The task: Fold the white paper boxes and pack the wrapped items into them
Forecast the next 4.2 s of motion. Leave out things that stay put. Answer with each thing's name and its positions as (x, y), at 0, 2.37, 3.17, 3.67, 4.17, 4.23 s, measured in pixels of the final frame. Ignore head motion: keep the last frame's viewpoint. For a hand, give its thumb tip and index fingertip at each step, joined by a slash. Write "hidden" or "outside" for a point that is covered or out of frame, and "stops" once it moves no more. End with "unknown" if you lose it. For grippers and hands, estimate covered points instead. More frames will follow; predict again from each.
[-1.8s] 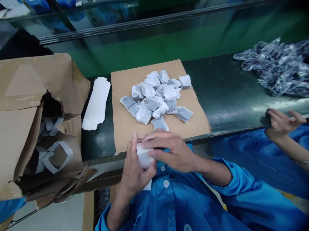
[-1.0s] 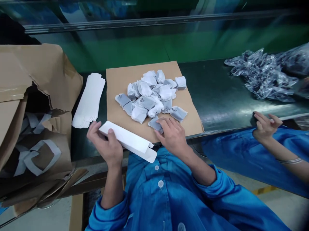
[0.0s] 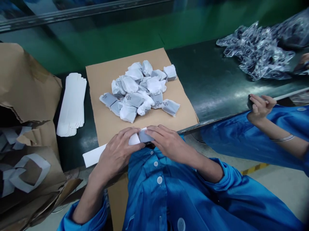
white paper box: hidden hidden (101, 168) (143, 142) (131, 130) (126, 142)

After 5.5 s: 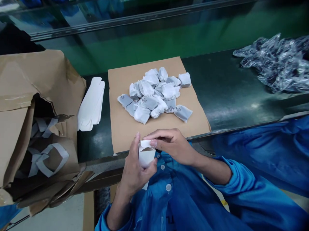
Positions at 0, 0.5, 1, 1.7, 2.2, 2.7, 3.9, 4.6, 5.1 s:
white paper box: (146, 162) (147, 164) (125, 144) (125, 144) (122, 149) (120, 148) (215, 104) stops
white paper box: hidden hidden hidden hidden hidden hidden (91, 103) (94, 99) (147, 144)
gray item in white wrap: (183, 113) (183, 113) (185, 112) (188, 119) (155, 142) (150, 137) hidden hidden hidden
left hand: (152, 155)/(138, 133) (154, 158)/(137, 135) (107, 135)/(102, 129) (145, 143)/(151, 131) (139, 149)/(151, 152) (142, 146)/(150, 144) (96, 113)/(97, 108) (98, 117)/(100, 114) (126, 144)/(128, 140)
right hand: (148, 144)/(142, 142) (151, 156)/(144, 149) (173, 118)/(174, 101) (188, 123)/(185, 113) (162, 144)/(152, 138) (152, 139)/(144, 133) unknown

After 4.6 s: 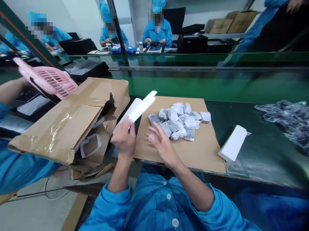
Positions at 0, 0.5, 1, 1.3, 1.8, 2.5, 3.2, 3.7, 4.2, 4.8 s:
white paper box: (138, 112) (166, 157) (181, 167) (187, 145) (164, 172) (168, 175) (164, 180) (153, 155) (147, 149) (146, 148)
gray item in white wrap: (178, 134) (178, 134) (178, 134) (178, 134) (178, 134) (178, 134) (178, 134) (177, 135) (190, 151) (168, 156)
left hand: (136, 124)/(136, 123) (152, 150)/(151, 148) (156, 160)/(159, 159) (156, 167)/(150, 144) (168, 171)/(162, 154) (172, 174)/(158, 145) (167, 170)/(159, 147) (144, 142)/(138, 136) (154, 164)/(166, 158) (155, 156)/(164, 162)
right hand: (147, 135)/(149, 123) (171, 167)/(170, 144) (182, 173)/(175, 158) (186, 160)/(190, 146) (176, 166)/(170, 155) (170, 161)/(166, 160) (164, 163)/(159, 163) (178, 143)/(171, 135) (191, 155)/(192, 146) (179, 158)/(171, 150)

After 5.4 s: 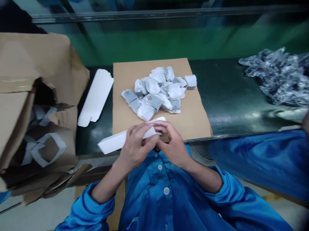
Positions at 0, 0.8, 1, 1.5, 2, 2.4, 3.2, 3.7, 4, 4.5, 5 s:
white paper box: (128, 137) (243, 107) (243, 107) (243, 107) hidden hidden hidden hidden hidden hidden hidden
white paper box: hidden (99, 97) (143, 106) (151, 140) (162, 142) (160, 147) (138, 147) (146, 157) (145, 158) (146, 161) (129, 132)
left hand: (153, 142)/(160, 138) (95, 112)/(94, 109) (138, 149)/(133, 136) (128, 145)/(132, 138) (136, 150)/(138, 142) (139, 155)/(141, 150) (151, 144)/(134, 127) (155, 159)/(150, 148) (156, 155)/(137, 137) (154, 158)/(148, 136) (108, 126)/(99, 119)
right hand: (152, 136)/(152, 124) (144, 136)/(140, 118) (136, 125)/(135, 114) (154, 154)/(148, 132) (164, 156)/(154, 136) (166, 160)/(154, 138) (153, 165)/(148, 135) (158, 130)/(155, 137) (147, 148)/(147, 144) (152, 158)/(145, 152) (150, 121)/(141, 120)

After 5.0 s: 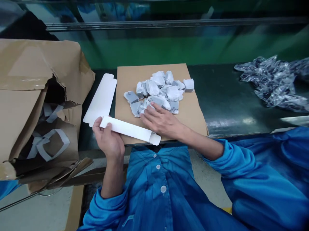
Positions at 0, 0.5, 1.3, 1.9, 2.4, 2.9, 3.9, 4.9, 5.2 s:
white paper box: (129, 130) (138, 126) (148, 123) (135, 129) (143, 127) (142, 126) (227, 115) stops
white paper box: hidden hidden hidden hidden hidden hidden (100, 95) (156, 142) (162, 141)
gray item in white wrap: (154, 103) (181, 121) (193, 120) (183, 123) (171, 126) (162, 128) hidden hidden hidden
gray item in white wrap: (144, 112) (136, 110) stops
left hand: (110, 122)/(102, 116) (164, 137)/(168, 124) (151, 148)/(159, 135) (141, 136)/(149, 130) (149, 136)/(158, 138) (152, 136)/(158, 138) (106, 106)/(102, 105) (139, 141)/(141, 133) (138, 140)/(140, 136)
right hand: (150, 119)/(141, 118) (181, 126)/(180, 116) (195, 126)/(192, 115) (185, 128)/(184, 117) (174, 134)/(175, 122) (166, 130)/(160, 122) (241, 85)/(244, 82) (160, 151)/(156, 132) (162, 146)/(156, 133)

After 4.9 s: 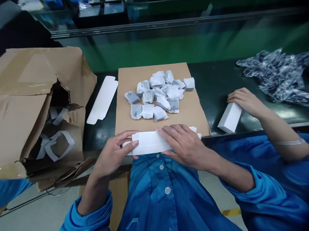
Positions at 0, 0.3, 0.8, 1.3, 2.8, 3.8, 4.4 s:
white paper box: (157, 142) (163, 141) (153, 129) (150, 159) (133, 136) (127, 136) (123, 138)
gray item in white wrap: (148, 111) (148, 111) (148, 111) (148, 111) (148, 110) (188, 119) (152, 133)
left hand: (140, 141)/(142, 133) (139, 140)/(142, 136) (153, 161)/(127, 131) (156, 154)/(149, 140) (110, 124)/(109, 122) (141, 136)/(151, 127) (137, 141)/(153, 140)
right hand: (161, 150)/(156, 131) (163, 145)/(157, 133) (166, 139)/(168, 126) (160, 145)/(153, 141) (148, 115)/(142, 111) (189, 123)/(185, 114) (157, 138)/(150, 134)

